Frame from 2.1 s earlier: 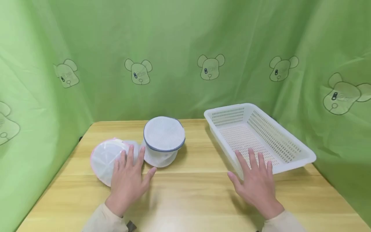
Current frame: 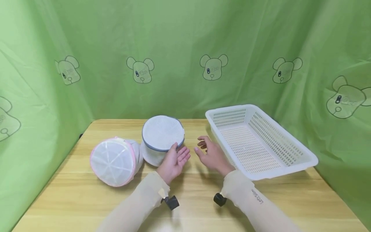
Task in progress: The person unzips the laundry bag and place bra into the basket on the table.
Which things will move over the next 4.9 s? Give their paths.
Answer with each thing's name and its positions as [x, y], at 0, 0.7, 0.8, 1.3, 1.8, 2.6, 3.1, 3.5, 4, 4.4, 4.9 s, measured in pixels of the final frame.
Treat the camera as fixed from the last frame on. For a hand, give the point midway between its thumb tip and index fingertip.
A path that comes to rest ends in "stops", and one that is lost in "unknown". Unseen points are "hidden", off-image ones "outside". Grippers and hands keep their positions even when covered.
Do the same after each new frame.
white mesh laundry bag with blue zipper: [163, 140] [165, 139] [167, 140] [170, 145] [173, 146] [176, 142] stops
left hand: [189, 144] [180, 144] [178, 146] [173, 150] [174, 151] [182, 146] [190, 148] stops
right hand: [205, 143] [203, 145] [203, 145] [204, 141] [204, 144] [201, 151] [199, 157] stops

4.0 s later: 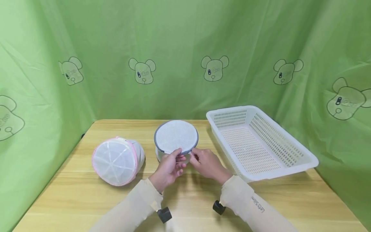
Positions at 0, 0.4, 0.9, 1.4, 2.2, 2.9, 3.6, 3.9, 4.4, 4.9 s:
left hand: [192, 150] [192, 151] [191, 150] [189, 150] [187, 151] [185, 152] [183, 152] [181, 152] [178, 152] [177, 153]
right hand: [202, 158] [202, 158] [202, 158] [206, 157] [208, 156] [210, 156] [211, 156] stops

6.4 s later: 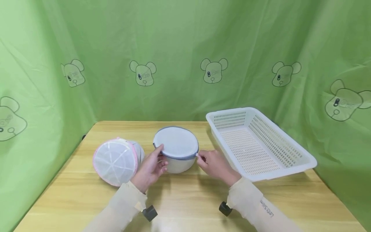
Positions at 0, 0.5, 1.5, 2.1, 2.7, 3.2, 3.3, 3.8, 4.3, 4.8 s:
left hand: [174, 148] [185, 153] [191, 158] [188, 158] [187, 158] [186, 159] [185, 159] [183, 159] [182, 159] [180, 158]
right hand: [210, 160] [202, 164] [201, 166] [204, 165] [206, 164] [207, 163] [208, 163] [210, 162] stops

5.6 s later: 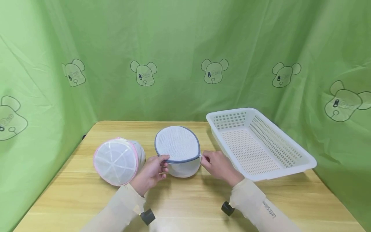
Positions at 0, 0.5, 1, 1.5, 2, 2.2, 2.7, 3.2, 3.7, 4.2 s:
left hand: [178, 157] [176, 154] [181, 154] [192, 156] [192, 158] [191, 158] [189, 159] [187, 159] [187, 159] [184, 159]
right hand: [214, 160] [212, 162] [205, 164] [197, 166] [198, 166] [200, 166] [203, 165] [207, 164] stops

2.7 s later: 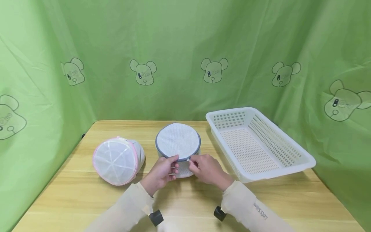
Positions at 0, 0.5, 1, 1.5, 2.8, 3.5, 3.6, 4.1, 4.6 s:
left hand: [188, 158] [186, 158] [186, 159] [183, 158] [178, 156] [178, 153] [179, 153] [185, 154] [193, 159]
right hand: [203, 165] [206, 163] [207, 163] [209, 162] [213, 161] [212, 162] [211, 162] [206, 164] [202, 166]

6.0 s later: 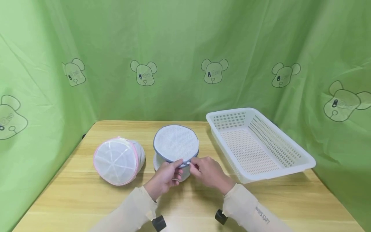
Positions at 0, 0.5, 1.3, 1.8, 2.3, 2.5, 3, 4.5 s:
left hand: [193, 162] [191, 162] [187, 162] [185, 162] [184, 162] [184, 162] [183, 163] [193, 169]
right hand: [204, 168] [205, 166] [210, 164] [211, 164] [211, 163] [211, 163] [212, 162] [189, 158]

